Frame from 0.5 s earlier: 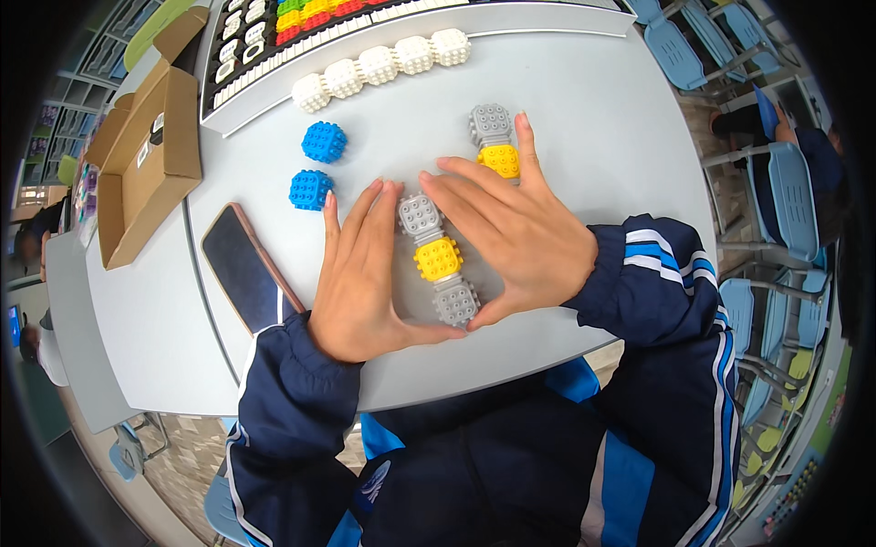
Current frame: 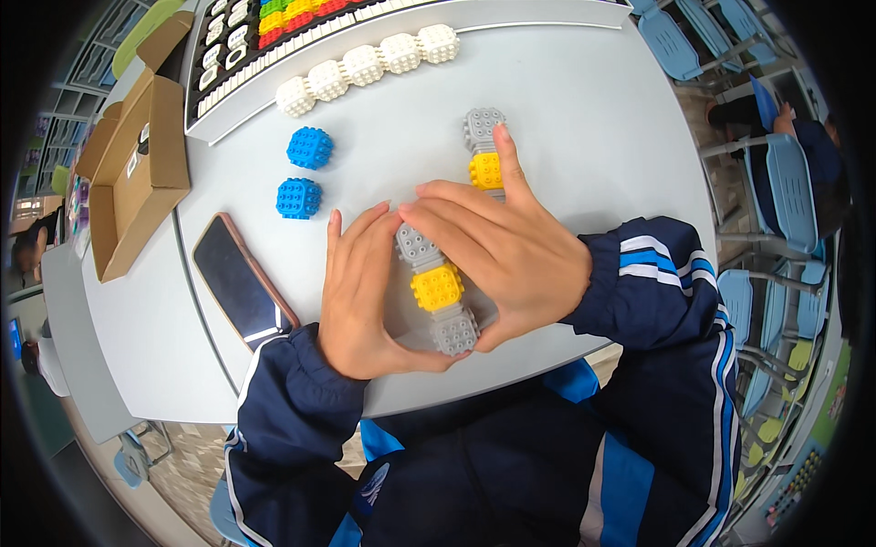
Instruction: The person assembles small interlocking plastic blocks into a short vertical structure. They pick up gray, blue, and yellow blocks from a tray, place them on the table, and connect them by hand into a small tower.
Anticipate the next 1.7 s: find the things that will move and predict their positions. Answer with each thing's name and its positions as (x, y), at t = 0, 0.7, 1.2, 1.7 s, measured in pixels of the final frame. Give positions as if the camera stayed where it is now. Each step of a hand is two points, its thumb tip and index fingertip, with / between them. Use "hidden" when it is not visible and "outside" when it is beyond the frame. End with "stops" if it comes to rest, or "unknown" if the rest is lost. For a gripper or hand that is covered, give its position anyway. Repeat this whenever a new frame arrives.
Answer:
gray-yellow-gray block stack: (437, 287) (436, 299) (409, 247) (419, 259)
gray-yellow-gray block stack: (489, 171) (489, 171) (494, 175) (479, 239)
left hand: (448, 350)/(402, 212) (436, 360)/(394, 214) (430, 311)/(361, 180) (438, 319)/(377, 183)
right hand: (477, 342)/(415, 214) (491, 350)/(417, 198) (494, 249)/(469, 107) (485, 297)/(481, 236)

